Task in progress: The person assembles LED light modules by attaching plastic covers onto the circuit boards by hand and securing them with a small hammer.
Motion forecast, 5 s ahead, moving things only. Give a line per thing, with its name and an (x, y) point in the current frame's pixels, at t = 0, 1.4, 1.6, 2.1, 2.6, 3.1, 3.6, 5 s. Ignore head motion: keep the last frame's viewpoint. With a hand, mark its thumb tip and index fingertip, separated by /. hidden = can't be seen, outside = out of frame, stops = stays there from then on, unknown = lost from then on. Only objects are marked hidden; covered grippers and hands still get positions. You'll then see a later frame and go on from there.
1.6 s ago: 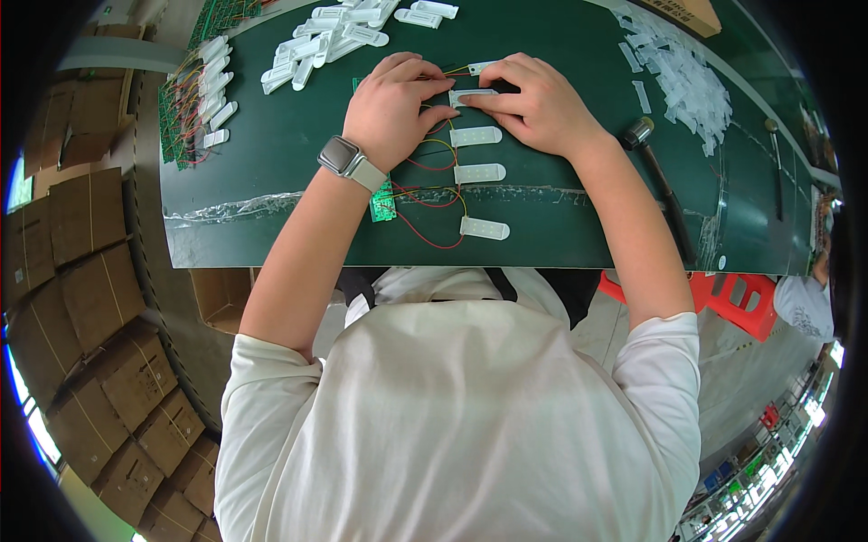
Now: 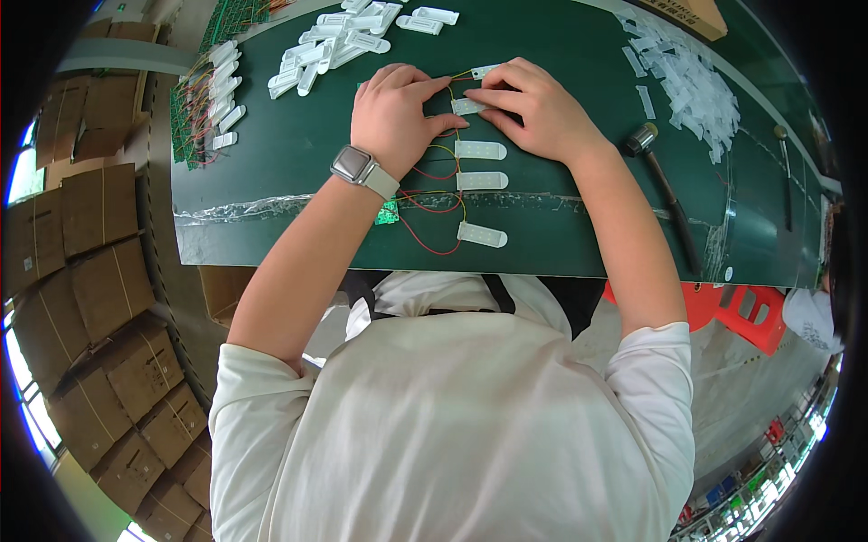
green circuit board with wired LED strips: (384, 183) (384, 183) (384, 183) (383, 162) stops
white plastic LED housing: (473, 106) (466, 91) stops
left hand: (456, 123)/(445, 85) (423, 95)/(429, 74) (443, 104)/(442, 79) (448, 104)/(438, 74) (448, 110)/(441, 72) (452, 109)/(438, 76) stops
right hand: (485, 113)/(470, 98) (482, 101)/(459, 90) (483, 98)/(461, 86) (475, 97)/(455, 78) (480, 92)/(464, 77) (480, 97)/(467, 89) (480, 96)/(466, 87) (488, 98)/(461, 82)

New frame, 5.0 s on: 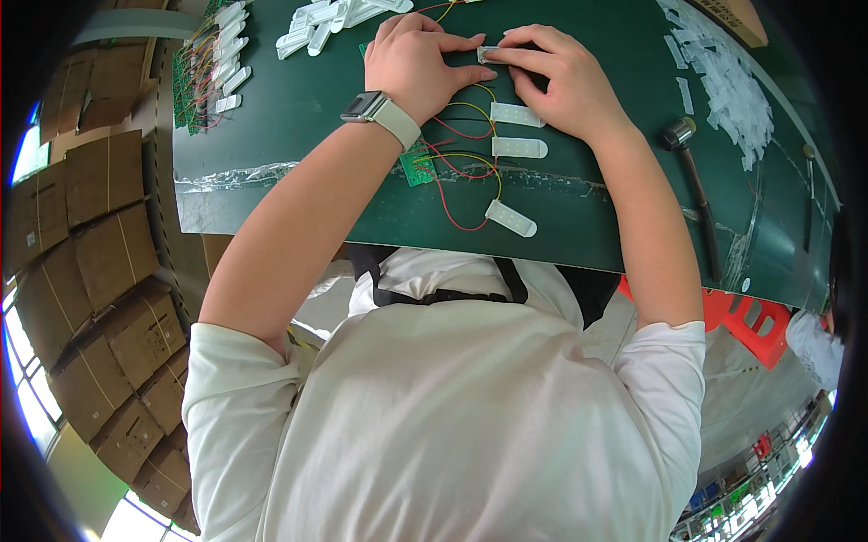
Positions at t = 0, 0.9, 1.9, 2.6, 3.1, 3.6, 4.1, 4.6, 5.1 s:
translucent plastic cover: (674, 51) (674, 51) (674, 51) (674, 51) (674, 51) (674, 51) (665, 54) (662, 19) (572, 53)
right hand: (519, 69)/(490, 49) (497, 65)/(492, 36) (515, 64)/(516, 42) (504, 66)/(508, 47) (594, 43)/(594, 17) (659, 49)/(672, 42) (662, 63)/(669, 40) (653, 34)/(656, 25) (584, 50)/(578, 52)

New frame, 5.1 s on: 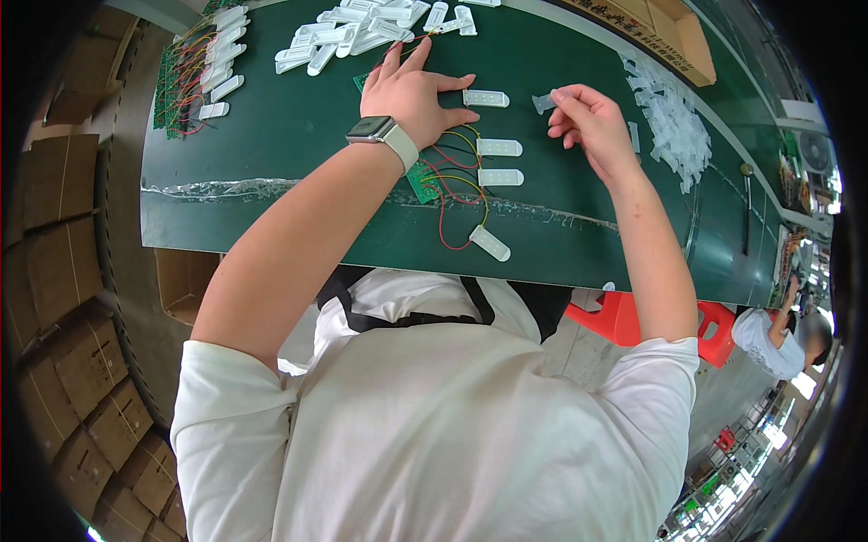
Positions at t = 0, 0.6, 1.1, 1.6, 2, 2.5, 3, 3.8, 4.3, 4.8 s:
small hammer with black handle: (645, 211) (645, 211) (645, 211) (645, 211) (645, 211) (643, 207) (640, 204) (537, 127) (545, 132) (510, 142)
translucent plastic cover: (547, 102) (540, 94) (513, 93) (482, 94) stops
right hand: (551, 97)/(544, 98) (534, 100)/(531, 87) (511, 103)/(510, 82) (483, 105)/(482, 86) (484, 108)/(484, 89) (569, 115)/(586, 91) (632, 205)/(643, 204) (530, 125)/(532, 130) (544, 129)/(546, 120) (512, 138)/(514, 133)

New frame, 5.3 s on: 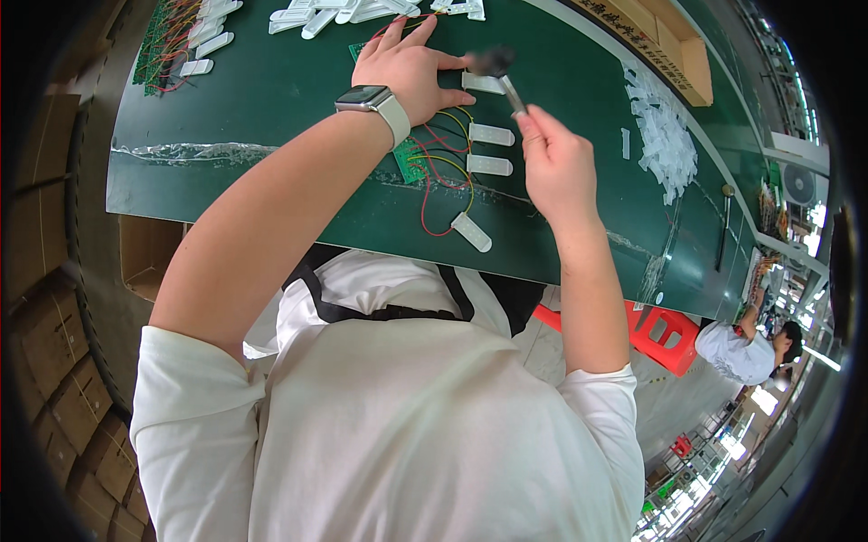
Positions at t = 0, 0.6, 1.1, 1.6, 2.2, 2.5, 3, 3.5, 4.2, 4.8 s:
small hammer with black handle: (525, 121) (552, 128) (558, 129) (609, 226) (609, 212) (616, 214) stops
white plastic LED housing: (483, 83) (483, 83) (483, 83) (483, 83) (483, 83) (483, 83) (476, 100) stops
translucent plastic cover: (483, 83) (483, 83) (483, 83) (483, 83) (483, 83) (483, 83) (476, 100) stops
left hand: (464, 99)/(462, 58) (465, 102)/(466, 59) (460, 96)/(466, 56) (422, 127)/(467, 63) (419, 154)/(451, 81) (426, 136)/(461, 64) (437, 137)/(463, 73) (450, 74)/(474, 57) (456, 79)/(456, 72) (446, 115)/(440, 103)
right hand: (521, 115)/(524, 117) (545, 126)/(544, 125) (554, 131)/(550, 134) (596, 201)/(601, 210) (589, 177)/(599, 179) (500, 112)/(510, 101) (457, 102)/(464, 86) (460, 107)/(464, 87) (466, 102)/(463, 89) (468, 93)/(459, 82)

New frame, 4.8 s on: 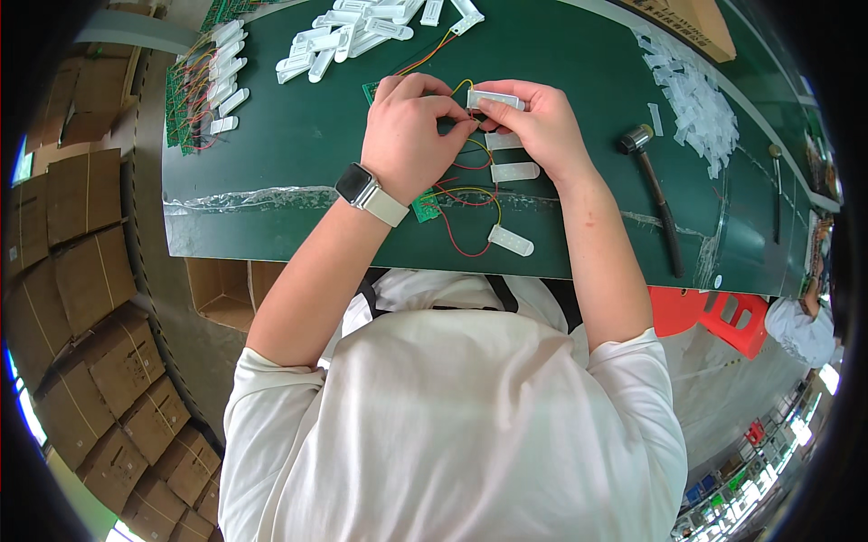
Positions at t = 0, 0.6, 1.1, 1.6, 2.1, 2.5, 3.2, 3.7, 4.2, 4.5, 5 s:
green circuit board with wired LED strips: (408, 169) (402, 153) (396, 157) (396, 157) (399, 148) (399, 147) (404, 155) (410, 137) stops
white plastic LED housing: (496, 102) (517, 105) stops
translucent plastic cover: (496, 102) (517, 105) stops
white plastic LED housing: (465, 8) (466, 7) (491, 27) (561, 69) (520, 65) (521, 66) (516, 67) (514, 66) (508, 64) stops
left hand: (465, 127)/(457, 116) (408, 179)/(391, 134) (377, 171)/(372, 146) (428, 72)/(423, 65) (444, 53)/(438, 51) (453, 60)/(447, 58) (479, 69)/(474, 58) (481, 70)/(488, 46) (483, 72)/(487, 45) stops
right hand: (481, 101)/(471, 90) (487, 26)/(482, 11) (492, 48)/(488, 37) (561, 75)/(556, 58) (514, 77)/(506, 41) (516, 73)/(507, 61) (517, 76)/(511, 67) (517, 75)/(504, 66) (509, 74)/(498, 63) stops

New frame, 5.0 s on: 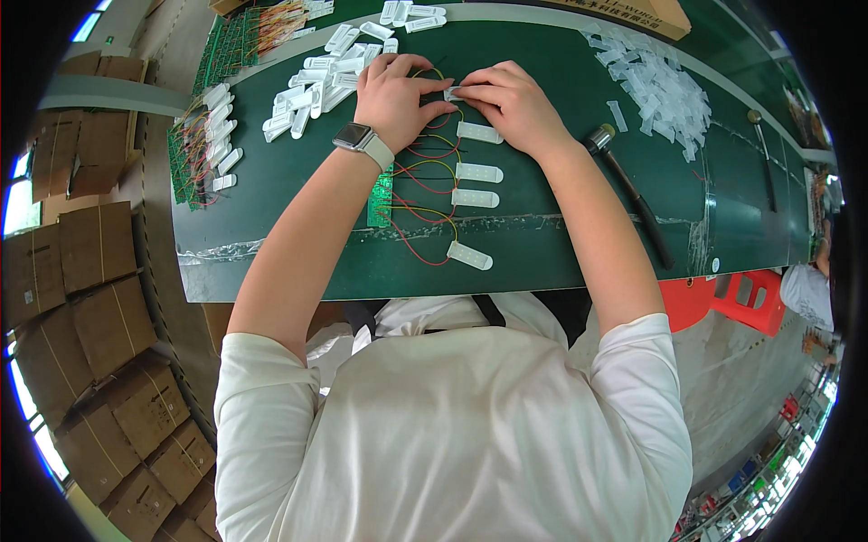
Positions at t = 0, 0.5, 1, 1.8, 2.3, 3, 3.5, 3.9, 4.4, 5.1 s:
translucent plastic cover: (617, 115) (617, 115) (616, 116) (519, 86) (470, 91) (475, 90) (474, 88) (458, 94) (480, 88) (472, 88)
right hand: (469, 102)/(457, 91) (469, 99)/(458, 82) (615, 101)/(624, 95) (525, 93)/(524, 77) (477, 95)/(467, 83) (474, 98)/(470, 85) (470, 95)/(468, 83) (457, 104)/(453, 89) (516, 87)/(514, 70) (467, 99)/(461, 83)

